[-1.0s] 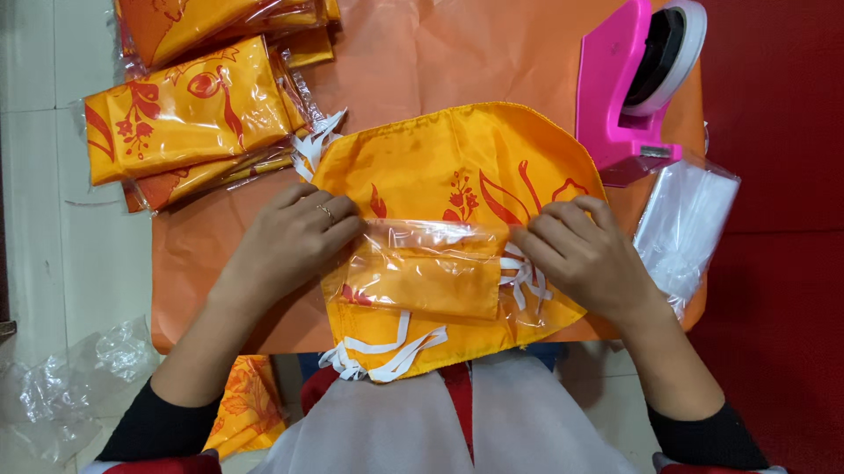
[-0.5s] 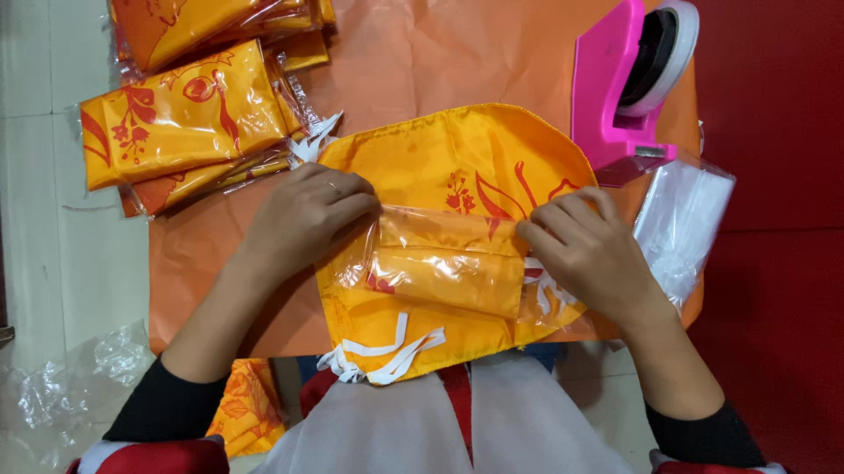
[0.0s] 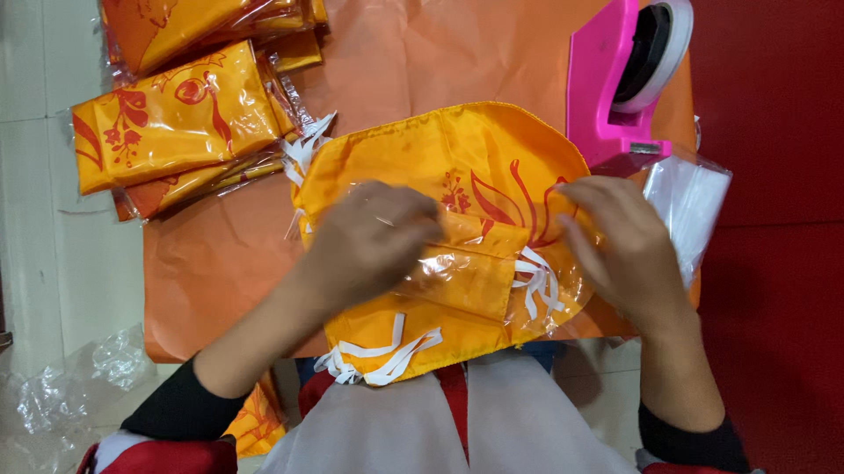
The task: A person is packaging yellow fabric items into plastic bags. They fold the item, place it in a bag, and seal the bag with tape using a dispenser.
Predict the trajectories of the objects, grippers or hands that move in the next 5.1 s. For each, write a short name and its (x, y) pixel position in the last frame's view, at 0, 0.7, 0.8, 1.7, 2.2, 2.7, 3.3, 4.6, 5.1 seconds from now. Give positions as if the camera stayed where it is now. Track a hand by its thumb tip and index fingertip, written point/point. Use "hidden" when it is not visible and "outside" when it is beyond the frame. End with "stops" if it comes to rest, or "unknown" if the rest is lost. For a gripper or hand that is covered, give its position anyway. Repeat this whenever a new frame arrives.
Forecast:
clear plastic bag with folded yellow fabric: (446, 266) (453, 242) (450, 243) (448, 246) (432, 243) (427, 241) (422, 247) (430, 249) (435, 253)
left hand: (429, 232)/(435, 231) (529, 260)/(519, 255) (527, 261)/(520, 254) (524, 273)/(525, 260) (535, 359)/(581, 323) (495, 345)/(558, 322) (554, 257)/(554, 210) (420, 243)/(414, 185) (421, 250)/(416, 197)
right hand: (566, 218)/(563, 192) (609, 299)/(591, 279) (603, 296)/(592, 277) (553, 308)/(517, 295) (520, 296)/(501, 293) (502, 313)/(491, 302) (340, 282)/(317, 247) (555, 307)/(567, 270) (555, 260)/(552, 240)

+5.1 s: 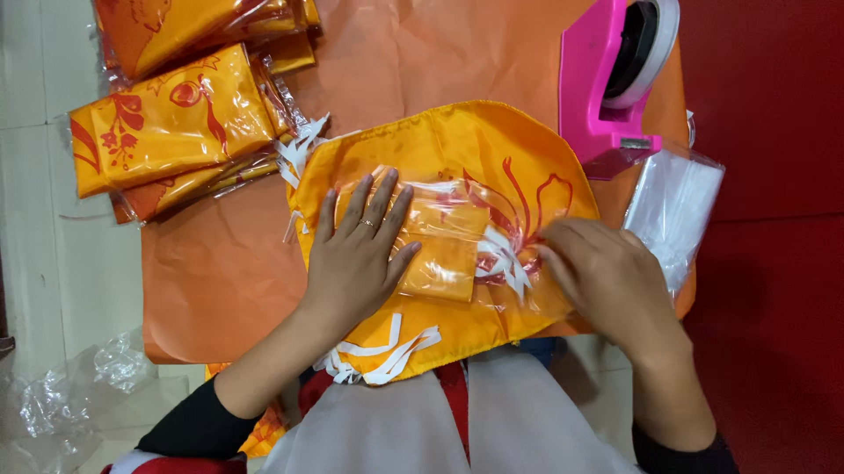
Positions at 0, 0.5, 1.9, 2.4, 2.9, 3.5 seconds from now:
left hand: (415, 242)/(409, 190) (358, 201)/(382, 155) (352, 188)/(352, 178) (364, 201)/(356, 192) (366, 204)/(357, 199) (347, 227)/(345, 213)
right hand: (548, 250)/(545, 231) (485, 209)/(486, 175) (511, 227)/(503, 222) (505, 237)/(504, 245) (445, 258)/(427, 224) (504, 272)/(483, 233)

